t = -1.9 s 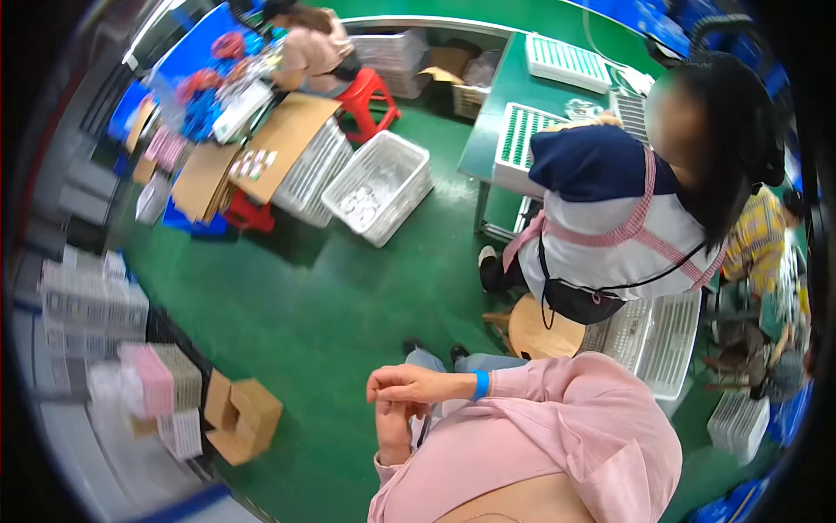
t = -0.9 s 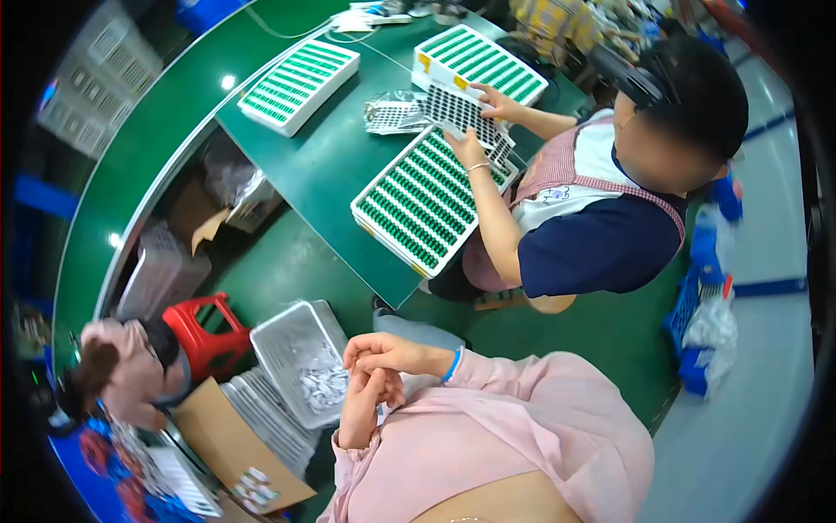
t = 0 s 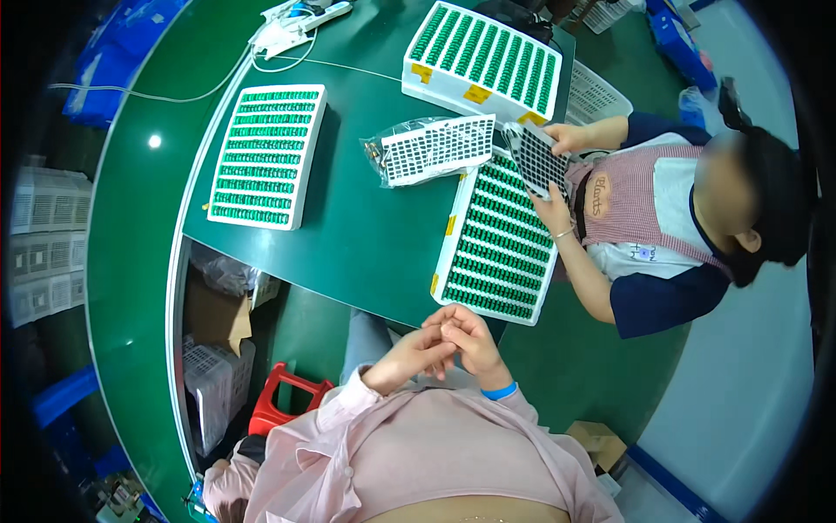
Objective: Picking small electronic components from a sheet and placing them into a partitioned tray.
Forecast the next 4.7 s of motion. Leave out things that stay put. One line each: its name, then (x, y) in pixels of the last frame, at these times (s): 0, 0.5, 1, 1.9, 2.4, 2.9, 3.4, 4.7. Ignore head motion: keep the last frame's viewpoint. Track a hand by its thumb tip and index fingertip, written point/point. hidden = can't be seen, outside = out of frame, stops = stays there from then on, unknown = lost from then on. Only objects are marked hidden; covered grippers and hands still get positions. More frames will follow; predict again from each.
left hand: (451, 344)/(454, 349) (376, 303)/(376, 324) (388, 299)/(392, 321) (371, 286)/(374, 294) (348, 284)/(348, 284) (344, 278)/(344, 274) (354, 272)/(353, 269) (343, 290)/(341, 287)
right hand: (445, 321)/(433, 319) (380, 291)/(366, 291) (399, 283)/(380, 284) (383, 270)/(369, 264) (358, 268)/(350, 260) (376, 272)/(366, 250) (373, 280)/(379, 252) (356, 287)/(352, 260)

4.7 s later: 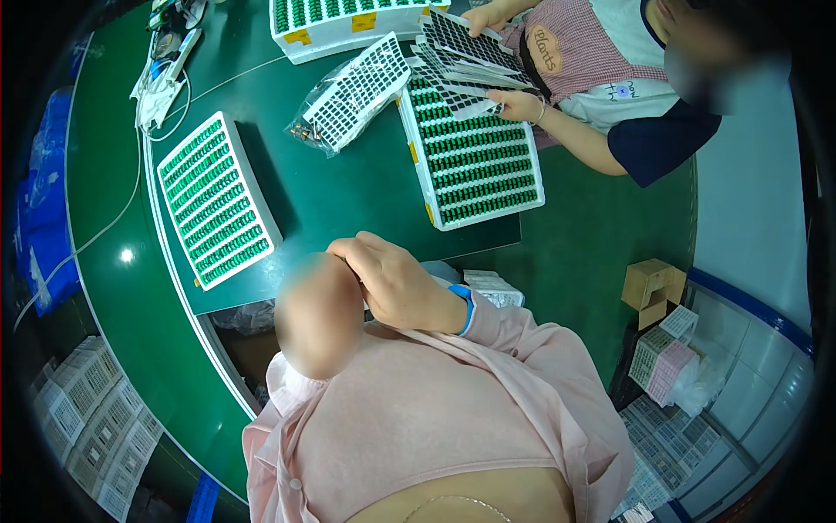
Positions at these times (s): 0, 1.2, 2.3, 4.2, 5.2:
white sheet of black adhesive pads: hidden (421, 160) (407, 226) (320, 282) (285, 286)
white sheet of black adhesive pads: hidden (444, 132) (441, 207) (342, 218) (343, 225)
left hand: (345, 281)/(341, 282) (401, 148)/(388, 152) (390, 211)/(394, 207) (297, 303)/(295, 295) (287, 286)/(289, 279)
right hand: (354, 273)/(335, 254) (451, 249)/(441, 237) (452, 193)/(457, 186) (329, 242)/(327, 241) (285, 244)/(288, 236)

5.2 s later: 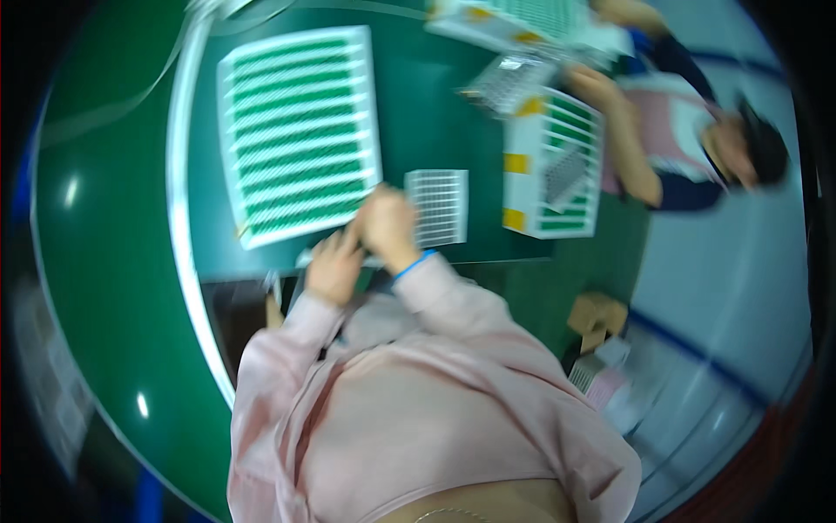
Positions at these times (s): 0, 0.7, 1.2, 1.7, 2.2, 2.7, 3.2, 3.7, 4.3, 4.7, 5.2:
white sheet of black adhesive pads: (342, 259) (336, 266) (342, 263) (343, 256) (356, 261) (360, 264) (367, 255) (351, 250) (312, 240) (303, 233) (306, 231)
left hand: (358, 259)/(358, 251) (332, 260)/(339, 250) (342, 253)/(350, 243) (346, 257)/(349, 253) (345, 262)/(344, 260) (346, 263)/(345, 261) (337, 260)/(342, 249) (331, 263)/(330, 246) (306, 253)/(302, 243) (294, 246)/(289, 232) (295, 243)/(289, 226)
right hand: (369, 211)/(376, 202) (344, 199)/(353, 189) (346, 199)/(358, 185) (364, 199)/(371, 192) (367, 200)/(379, 197) (376, 197)/(385, 199) (387, 203)/(388, 205) (386, 206)/(386, 207) (381, 203)/(382, 206) (379, 196)/(381, 198) (376, 187)/(381, 190)

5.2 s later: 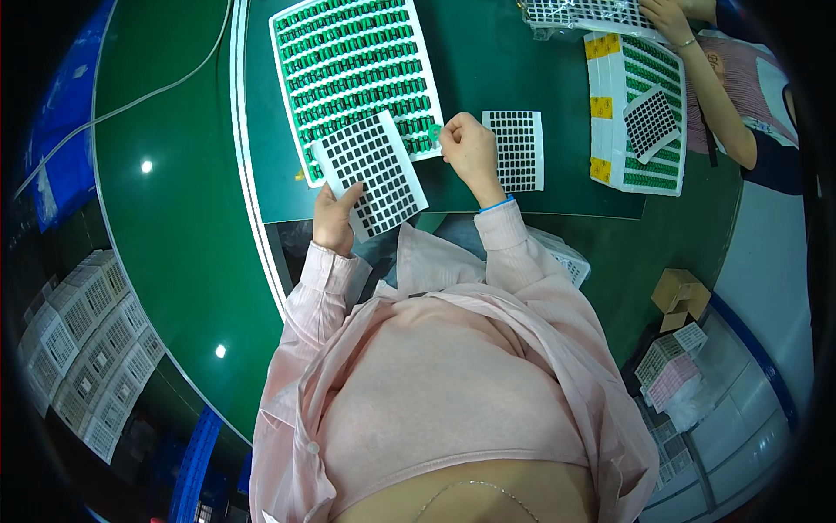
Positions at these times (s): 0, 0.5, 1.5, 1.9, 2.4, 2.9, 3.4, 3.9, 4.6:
white sheet of black adhesive pads: (371, 174) (376, 178) (374, 181) (360, 179) (348, 174) (423, 169) (582, 187) (599, 176) (662, 194)
left hand: (359, 186)/(354, 170) (367, 187)/(362, 169) (357, 192)/(356, 174) (346, 192)/(342, 173) (337, 191)/(331, 172) (401, 182)/(404, 158) (576, 176)/(572, 166) (577, 159)/(578, 150) (654, 193)/(650, 181)
right hand: (444, 128)/(450, 132) (449, 132)/(448, 123) (435, 130)/(437, 115) (446, 143)/(441, 134) (452, 143)/(451, 138) (462, 182)/(468, 155) (594, 198)/(595, 192) (619, 164)/(624, 169) (678, 198)/(683, 184)

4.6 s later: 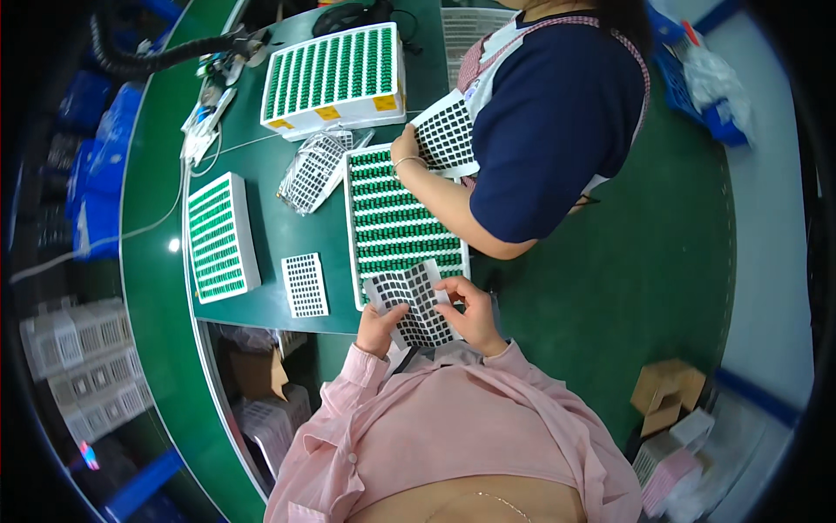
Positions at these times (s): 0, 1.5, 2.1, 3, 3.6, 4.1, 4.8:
white sheet of black adhesive pads: (411, 305) (451, 374) (443, 370) (455, 344) (451, 349) stops
small round green circuit board: hidden hidden (463, 290) (464, 291) (460, 289) (446, 289) (445, 292)
left hand: (407, 306)/(406, 293) (447, 384)/(444, 378) (440, 378)/(432, 371) (443, 358)/(437, 351) (441, 362)/(433, 356) stops
right hand: (442, 305)/(442, 287) (475, 279)/(471, 279) (474, 282)/(469, 281) (469, 281)/(466, 277) (455, 280)/(455, 276) (443, 282)/(445, 279) (450, 289)/(440, 285)

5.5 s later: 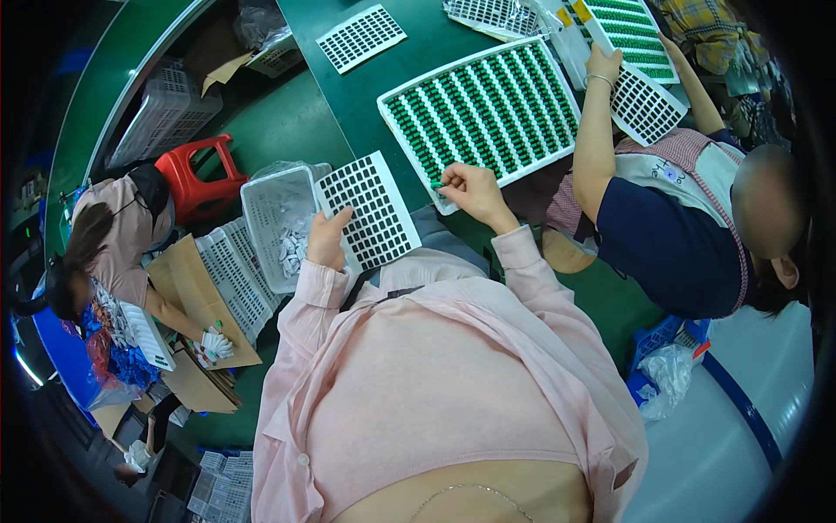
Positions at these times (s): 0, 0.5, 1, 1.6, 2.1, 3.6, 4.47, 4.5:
white sheet of black adhesive pads: (368, 212) (377, 211) (378, 204) (401, 226) (377, 200) (381, 184) (380, 192) (380, 192)
left hand: (350, 210)/(351, 198) (361, 207)/(363, 194) (364, 202)/(357, 179) (389, 188)/(385, 180) (368, 185)/(370, 180) (424, 213)/(429, 200) (397, 205)/(398, 203) (397, 205)/(397, 203)
right hand: (444, 192)/(448, 186) (408, 184)/(410, 172) (393, 169)/(393, 161) (399, 179)/(399, 175) (453, 159)/(452, 157) (443, 161)/(447, 155) (462, 192)/(456, 185) (462, 192)/(456, 186)

